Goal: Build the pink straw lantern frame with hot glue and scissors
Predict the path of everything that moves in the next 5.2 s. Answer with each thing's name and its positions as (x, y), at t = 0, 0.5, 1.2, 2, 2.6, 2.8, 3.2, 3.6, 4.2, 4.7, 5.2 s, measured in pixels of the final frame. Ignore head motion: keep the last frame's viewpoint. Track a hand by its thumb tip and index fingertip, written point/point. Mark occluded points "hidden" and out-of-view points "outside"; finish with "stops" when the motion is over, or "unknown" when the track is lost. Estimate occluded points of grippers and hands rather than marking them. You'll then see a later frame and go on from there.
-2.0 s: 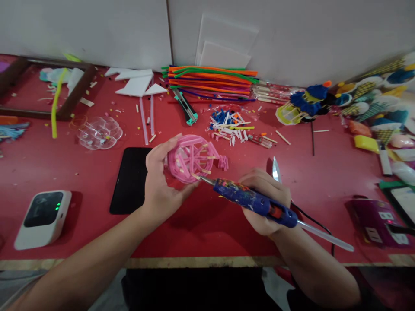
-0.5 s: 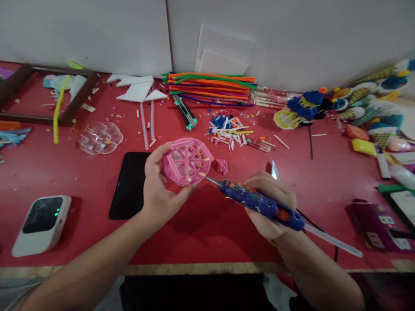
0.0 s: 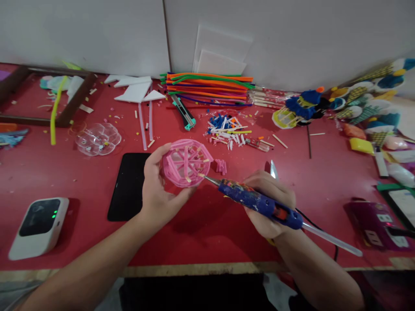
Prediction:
pink straw lantern frame: (186, 163) (186, 163) (186, 163) (186, 164) (188, 164) (188, 164) (179, 155) (182, 159) (181, 159) (183, 160) (185, 157)
blue hot glue gun: (259, 203) (259, 202) (260, 201) (259, 202) (259, 201) (257, 203) (304, 177) (303, 184) (305, 189) stops
right hand: (246, 198)/(244, 197) (246, 198)/(244, 197) (247, 200)/(246, 198) (247, 198)/(241, 195) (246, 199)/(241, 194) (247, 201)/(241, 195) (273, 175)/(280, 169) (316, 196)/(304, 181) (214, 168)/(211, 163) (216, 168)/(216, 166) (227, 165)/(220, 161)

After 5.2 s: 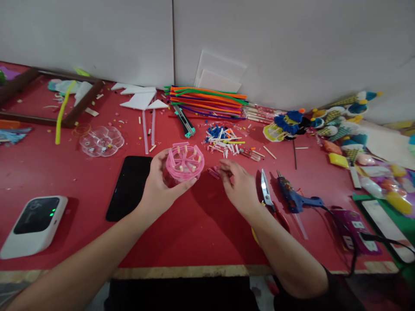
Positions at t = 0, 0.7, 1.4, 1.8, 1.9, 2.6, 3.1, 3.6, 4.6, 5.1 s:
pink straw lantern frame: (185, 162) (195, 175) (200, 174) (200, 174) (200, 174) (200, 174) (202, 173) (205, 176) stops
short pink straw piece: (219, 170) (223, 171) (226, 180) (206, 203) (206, 204) (217, 196) (220, 181) (228, 171) (198, 176) (195, 179)
left hand: (195, 181)/(174, 154) (195, 196)/(178, 152) (191, 192)/(189, 177) (204, 206)/(206, 209) (203, 205)/(204, 212) (197, 192)/(182, 180) (196, 186)/(188, 175) (198, 187)/(196, 174) (198, 188)/(196, 175) (197, 188)/(195, 177)
right hand: (223, 172)/(217, 168) (228, 173)/(224, 171) (225, 186)/(241, 165) (211, 212)/(206, 199) (208, 217)/(203, 201) (210, 207)/(213, 189) (217, 189)/(219, 175) (225, 177)/(225, 168) (201, 185)/(197, 174) (199, 186)/(191, 177)

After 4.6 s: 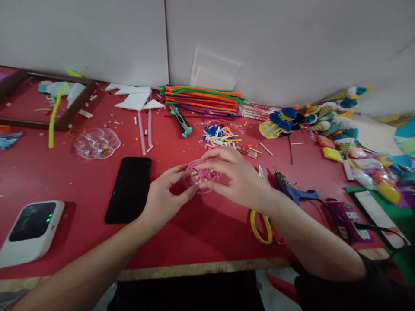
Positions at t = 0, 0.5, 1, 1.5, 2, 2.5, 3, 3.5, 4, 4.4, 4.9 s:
right hand: (200, 184)/(195, 173) (198, 185)/(189, 176) (197, 183)/(189, 175) (196, 186)/(188, 176) (198, 184)/(189, 176) (197, 182)/(188, 176) (197, 181)/(189, 178) (197, 182)/(189, 177) (197, 183)/(188, 178) (196, 186)/(188, 178) (196, 181)/(193, 156)

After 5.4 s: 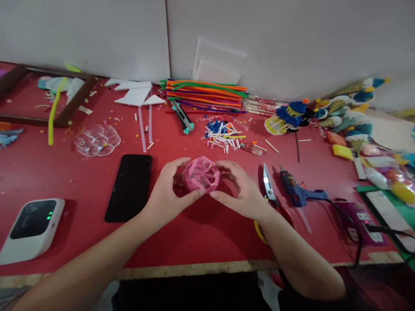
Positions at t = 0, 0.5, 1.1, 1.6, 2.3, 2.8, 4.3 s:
pink straw lantern frame: (202, 175) (202, 183) (202, 184) (202, 187) (201, 189) (202, 191) (200, 185)
left hand: (202, 190)/(190, 165) (209, 200)/(199, 166) (210, 203)/(203, 173) (212, 205)/(207, 178) (212, 208)/(210, 177) (212, 212)/(210, 178) (212, 212)/(197, 163)
right hand: (212, 192)/(214, 167) (214, 191)/(213, 179) (214, 193)/(212, 181) (214, 196)/(212, 184) (214, 200)/(214, 189) (213, 201)/(213, 190) (215, 190)/(215, 187)

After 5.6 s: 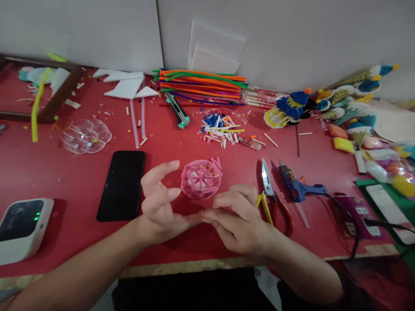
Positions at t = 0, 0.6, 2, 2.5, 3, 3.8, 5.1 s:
pink straw lantern frame: (200, 180) (200, 180) (200, 180) (200, 180) (200, 180) (196, 174) (194, 192)
right hand: (212, 213)/(206, 219) (244, 198)/(237, 206) (268, 163)/(261, 173) (257, 164)/(260, 163) (345, 161)/(342, 153) (207, 188)/(209, 185) (209, 198)/(206, 188)

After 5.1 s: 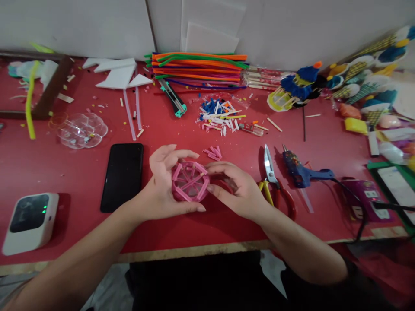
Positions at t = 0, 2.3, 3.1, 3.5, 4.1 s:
left hand: (205, 212)/(185, 155) (147, 197)/(175, 144) (157, 192)/(183, 146) (142, 186)/(179, 146) (141, 180)/(175, 146)
right hand: (207, 187)/(204, 177) (196, 155)/(190, 155) (211, 128)/(215, 138) (216, 116)/(224, 134) (248, 93)/(236, 118)

